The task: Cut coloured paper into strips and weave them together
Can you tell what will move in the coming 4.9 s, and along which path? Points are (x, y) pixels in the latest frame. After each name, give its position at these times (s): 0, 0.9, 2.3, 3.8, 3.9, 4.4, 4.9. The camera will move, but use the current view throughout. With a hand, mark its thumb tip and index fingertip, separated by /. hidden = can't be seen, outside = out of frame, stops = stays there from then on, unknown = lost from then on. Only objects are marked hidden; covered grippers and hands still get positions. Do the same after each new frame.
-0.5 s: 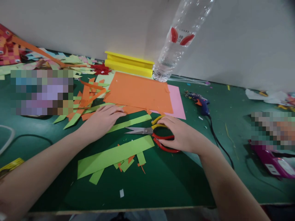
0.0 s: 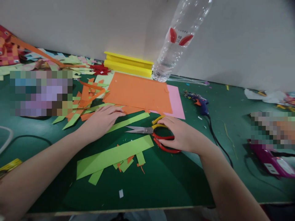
narrow green paper strip: (127, 122) (125, 120) (128, 125) (124, 131) (127, 128) (134, 123) (133, 123)
left hand: (116, 118)/(124, 116) (118, 119)/(124, 117) (122, 124)/(129, 123) (121, 123)/(125, 128) (120, 122)/(124, 127) (120, 122)/(125, 123) (120, 123)/(126, 124)

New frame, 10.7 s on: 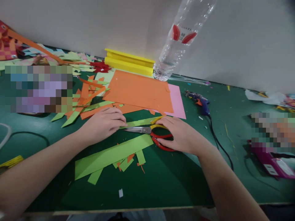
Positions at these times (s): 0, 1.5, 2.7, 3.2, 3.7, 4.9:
left hand: (121, 123)/(126, 127) (117, 122)/(129, 125) (117, 122)/(131, 124) (117, 122)/(132, 124) (116, 122)/(132, 124) (111, 117)/(126, 114)

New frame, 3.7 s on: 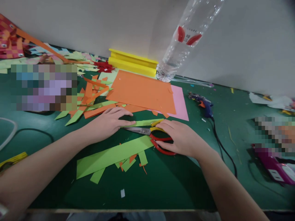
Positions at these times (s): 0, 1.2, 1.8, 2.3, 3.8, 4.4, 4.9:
left hand: (119, 122)/(134, 125) (114, 117)/(129, 114) (114, 118)/(130, 114) (116, 121)/(132, 117) (119, 121)/(134, 126) stops
right hand: (157, 141)/(154, 129) (164, 140)/(158, 129) (159, 140)/(156, 129) (159, 140)/(155, 129) (157, 141)/(153, 129) stops

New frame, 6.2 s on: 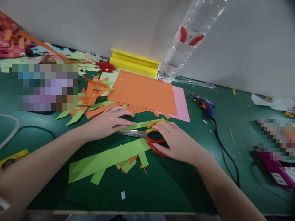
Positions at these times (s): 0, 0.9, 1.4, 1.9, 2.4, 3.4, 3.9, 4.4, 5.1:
scissors with red and yellow handles: (146, 134) (138, 151) (146, 139) (150, 136) (153, 132) (152, 134) (153, 133) (153, 134) (150, 133)
wide green paper strip: (110, 158) (95, 176) (108, 158) stops
left hand: (126, 124)/(135, 127) (126, 123)/(134, 125) (122, 116)/(131, 115) (119, 116)/(126, 114) (122, 117)/(129, 117) (119, 116)/(128, 115) (118, 117)/(126, 119) (116, 117)/(125, 120) (117, 116)/(124, 116)
right hand: (153, 143)/(150, 131) (147, 158)/(142, 143) (154, 146)/(150, 133) (158, 145)/(154, 133) (161, 140)/(157, 129) (159, 144)/(156, 130) (159, 144)/(156, 129) (159, 144)/(156, 130) (155, 144)/(154, 131)

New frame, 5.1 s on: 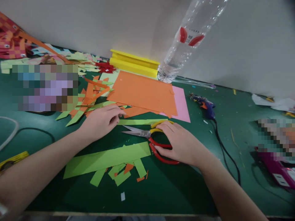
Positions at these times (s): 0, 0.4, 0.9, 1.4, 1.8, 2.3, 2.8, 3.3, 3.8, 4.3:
scissors with red and yellow handles: (150, 134) (151, 134) (153, 134) (152, 134) (148, 135) (146, 135) (145, 134) (139, 139) (175, 106) (176, 102)
wide green paper strip: (107, 158) (107, 158) (107, 158) (107, 158) (107, 158) (107, 158) (107, 159) (100, 171) stops
left hand: (117, 116)/(124, 116) (119, 116)/(127, 113) (118, 116)/(126, 114) (118, 118)/(127, 117) (120, 119)/(129, 121) (122, 120)/(132, 126) (125, 122)/(132, 125) (125, 120)/(132, 122) (114, 103)/(121, 102) (115, 107)/(120, 107)
right hand: (155, 145)/(154, 131) (156, 144)/(154, 130) (159, 145)/(157, 130) (158, 145)/(156, 130) (153, 146)/(152, 131) (153, 147)/(150, 131) (152, 145)/(149, 130) (147, 148)/(143, 133) (178, 116)/(179, 104) (179, 109)/(179, 101)

